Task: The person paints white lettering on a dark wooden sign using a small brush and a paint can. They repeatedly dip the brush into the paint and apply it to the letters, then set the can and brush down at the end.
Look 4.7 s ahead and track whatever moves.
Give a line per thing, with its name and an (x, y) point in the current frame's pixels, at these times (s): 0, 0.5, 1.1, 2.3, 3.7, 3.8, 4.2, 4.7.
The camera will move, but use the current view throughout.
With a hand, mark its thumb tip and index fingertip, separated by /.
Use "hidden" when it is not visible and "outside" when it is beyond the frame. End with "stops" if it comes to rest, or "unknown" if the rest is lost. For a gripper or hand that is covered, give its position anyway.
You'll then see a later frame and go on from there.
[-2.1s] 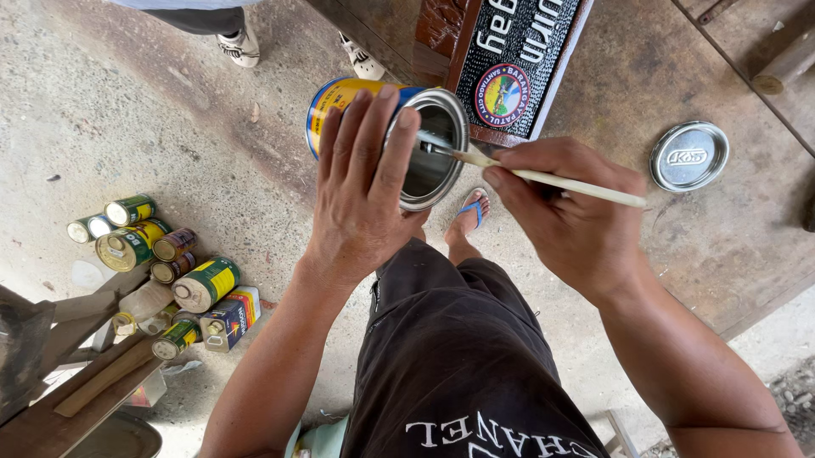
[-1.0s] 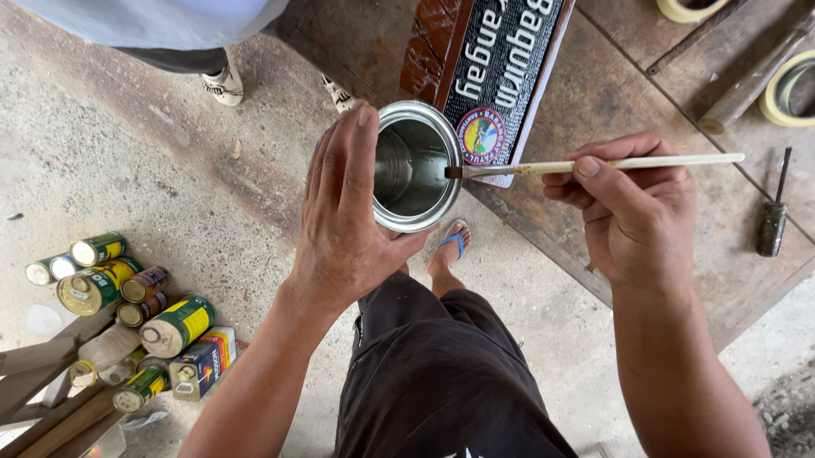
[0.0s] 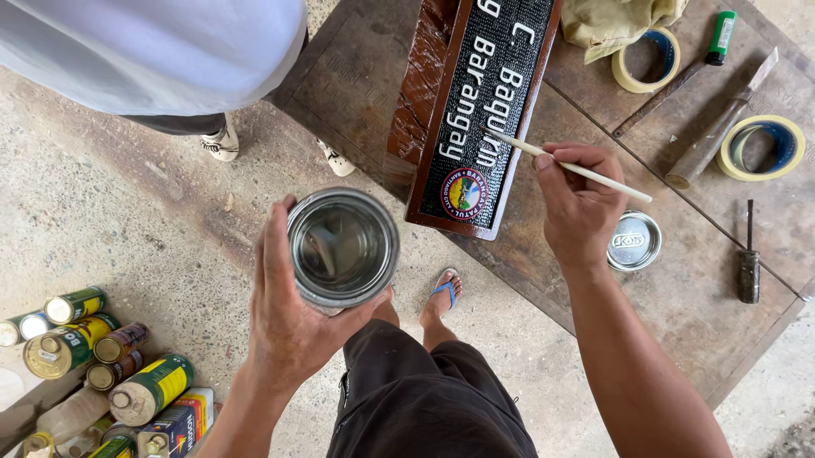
open paint can with yellow and blue label: (341, 249) (301, 286) (292, 291) (297, 290) (312, 251) (308, 248) (318, 227) (265, 265)
small paintbrush with cream handle: (565, 164) (558, 176) (568, 134) (561, 102) (496, 299) (502, 300) (529, 277) (548, 175)
left hand: (384, 298)/(281, 213) (340, 326)/(238, 253) (333, 328)/(229, 262) (339, 331)/(231, 258) (334, 316)/(296, 204) (335, 313)/(285, 196) (347, 291)/(264, 160) (321, 306)/(165, 246)
right hand: (545, 161)/(559, 160) (528, 169)/(538, 168) (539, 136)/(554, 130) (536, 86)/(558, 77) (485, 294)/(492, 285) (495, 294)/(501, 288) (548, 281)/(549, 281) (539, 170)/(552, 164)

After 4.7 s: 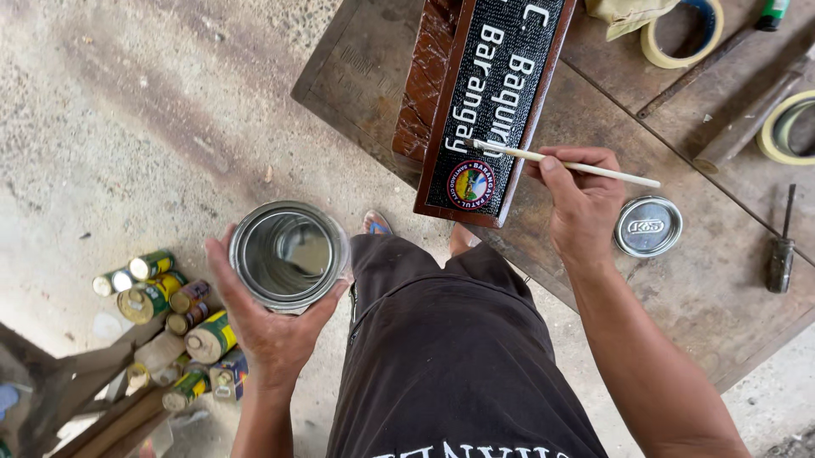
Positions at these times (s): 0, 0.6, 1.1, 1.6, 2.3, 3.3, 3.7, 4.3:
open paint can with yellow and blue label: (289, 256) (297, 288) (294, 300) (290, 299) (295, 296) (313, 282) (375, 219) (374, 254)
small paintbrush with cream handle: (560, 163) (565, 147) (542, 99) (563, 155) (561, 144) (522, 208) (528, 230) (495, 240)
left hand: (340, 287)/(206, 246) (350, 311)/(216, 287) (353, 318)/(213, 309) (349, 320)/(206, 310) (355, 315)/(210, 306) (371, 307)/(236, 284) (418, 254)/(360, 188) (413, 279)/(328, 232)
right hand: (551, 157)/(565, 151) (544, 141)/(557, 135) (513, 109)/(524, 96) (553, 146)/(569, 137) (545, 138)/(559, 132) (501, 203)/(515, 197) (499, 236)/(507, 221) (469, 248)/(473, 236)

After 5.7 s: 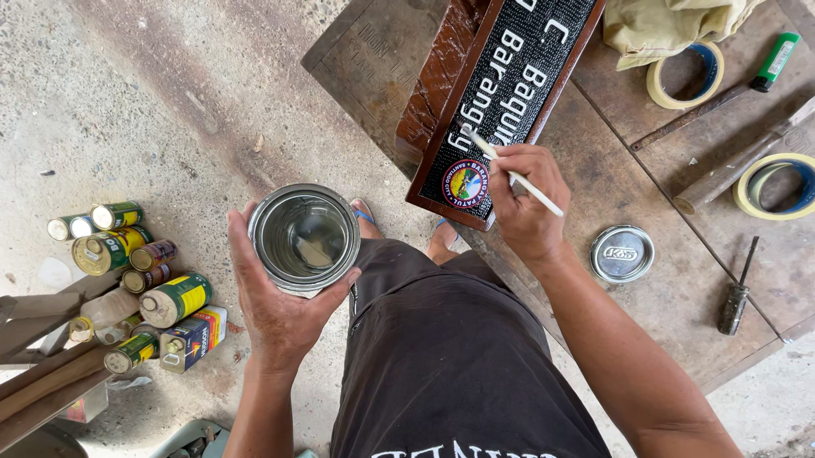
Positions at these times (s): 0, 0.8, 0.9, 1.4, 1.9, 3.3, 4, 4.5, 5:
open paint can with yellow and blue label: (304, 239) (301, 240) (301, 240) (298, 241) (299, 244) (341, 153) (311, 164) (268, 166) (251, 201)
small paintbrush with cream handle: (512, 172) (563, 144) (555, 142) (542, 132) (529, 151) (406, 190) (452, 250) (585, 159) (553, 105)
left hand: (355, 275)/(229, 215) (352, 276)/(224, 218) (351, 276)/(222, 217) (351, 277)/(220, 219) (351, 278)/(219, 222) (376, 217)/(348, 120) (328, 225)/(269, 98) (317, 220)/(190, 117) (302, 245)/(163, 168)
right hand: (494, 164)/(506, 165) (539, 127)/(553, 125) (536, 128)/(550, 127) (519, 125)/(531, 128) (507, 140)/(516, 141) (381, 189)/(385, 175) (470, 255)/(469, 251) (571, 150)/(583, 149) (529, 98)/(544, 99)

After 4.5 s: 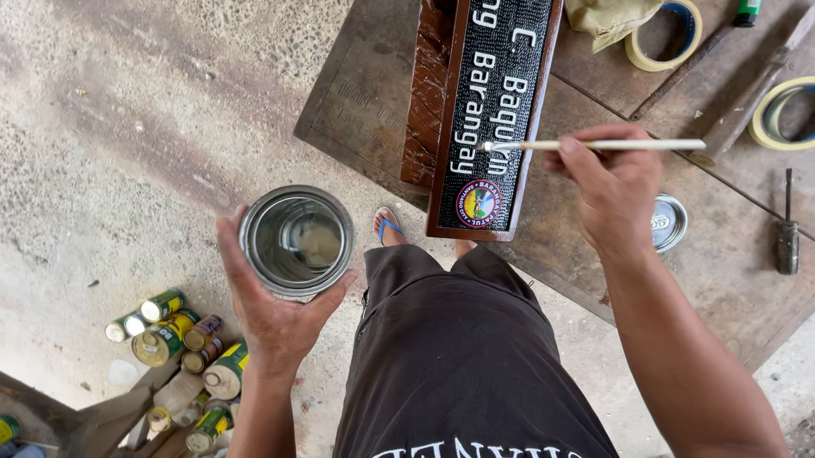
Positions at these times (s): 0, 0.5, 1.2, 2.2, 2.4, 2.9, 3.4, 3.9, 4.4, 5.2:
open paint can with yellow and blue label: (297, 243) (289, 278) (288, 274) (296, 271) (305, 265) (361, 167) (348, 125) (372, 90) (292, 127) (262, 151)
small paintbrush with cream handle: (591, 145) (542, 102) (550, 88) (531, 180) (544, 165) (495, 150) (530, 106) (629, 126) (532, 135) (530, 151)
left hand: (352, 276)/(221, 226) (344, 302)/(207, 274) (344, 300)/(204, 270) (351, 297)/(211, 268) (362, 292)/(227, 258) (417, 206)/(360, 119) (400, 189)/(328, 56) (408, 166)/(307, 20) (345, 185)/(202, 92) (321, 204)/(175, 124)
right hand: (574, 140)/(585, 136) (517, 102)/(532, 99) (523, 88)/(535, 83) (509, 178)/(522, 175) (520, 159)/(536, 152) (460, 163)/(465, 148) (504, 105)/(519, 95) (640, 125)/(655, 118) (513, 135)/(521, 135) (507, 146)/(516, 147)

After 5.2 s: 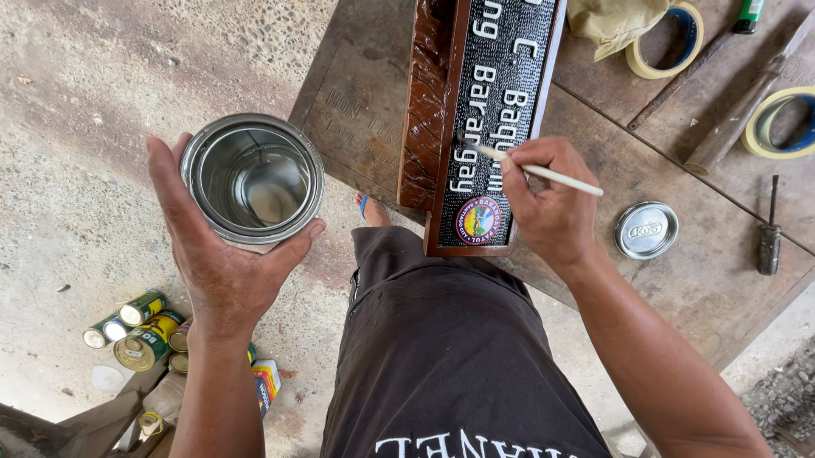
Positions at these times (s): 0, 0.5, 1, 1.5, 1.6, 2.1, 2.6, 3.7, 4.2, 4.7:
open paint can with yellow and blue label: (252, 181) (257, 186) (266, 181) (361, 151) (365, 150) (377, 125) (305, 121) (265, 160) stops
small paintbrush with cream handle: (531, 168) (546, 97) (539, 153) (508, 164) (473, 157) (618, 113) (561, 158) (554, 140) (555, 159) (539, 148)
left hand: (316, 227)/(155, 166) (317, 231)/(157, 164) (324, 228)/(167, 162) (423, 205)/(377, 103) (429, 203)/(394, 102) (433, 196)/(327, 52) (363, 184)/(209, 92) (325, 213)/(163, 144) stops
right hand: (507, 161)/(517, 164) (519, 87)/(531, 90) (525, 144)/(536, 143) (459, 171)/(468, 155) (432, 162)/(437, 144) (604, 108)/(619, 98) (551, 154)/(562, 148) (535, 137)/(544, 136) (530, 158)/(542, 155) (517, 143)/(531, 146)

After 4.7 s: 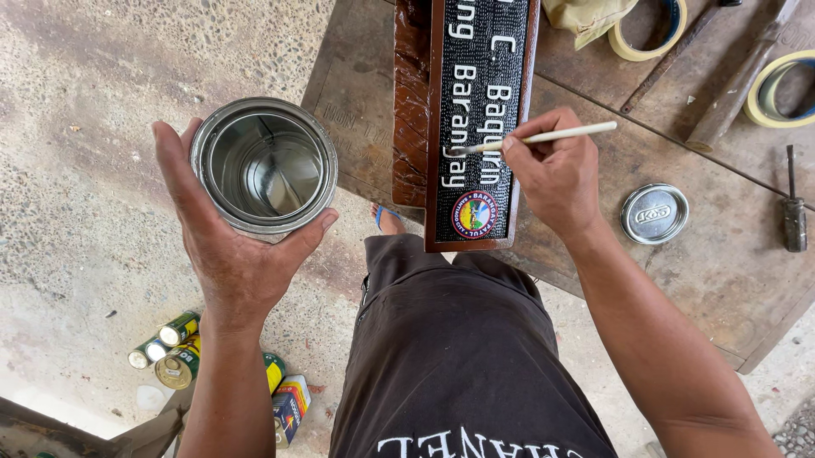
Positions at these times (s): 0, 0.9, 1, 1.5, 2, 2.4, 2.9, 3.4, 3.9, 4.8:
open paint can with yellow and blue label: (264, 168) (357, 133) (363, 131) (375, 84) (272, 116) (263, 133) (259, 135) (267, 135) (345, 127) (389, 66)
small paintbrush with cream handle: (531, 139) (440, 127) (479, 109) (613, 87) (541, 118) (539, 138) (546, 119) (504, 104) (573, 135) (632, 100)
left hand: (328, 215)/(166, 156) (419, 193)/(372, 79) (427, 186)/(361, 67) (422, 154)/(304, 28) (329, 169)/(182, 94) (320, 185)/(170, 110) (319, 189)/(167, 112) (327, 188)/(173, 112) (401, 191)/(314, 74) (428, 143)/outside
right hand: (508, 136)/(523, 137) (405, 145)/(403, 126) (438, 135)/(444, 126) (621, 81)/(634, 72) (525, 108)/(539, 103) (519, 126)/(533, 123) (522, 118)/(536, 116) (485, 111)/(491, 101) (527, 133)/(548, 120) (642, 96)/(654, 90)

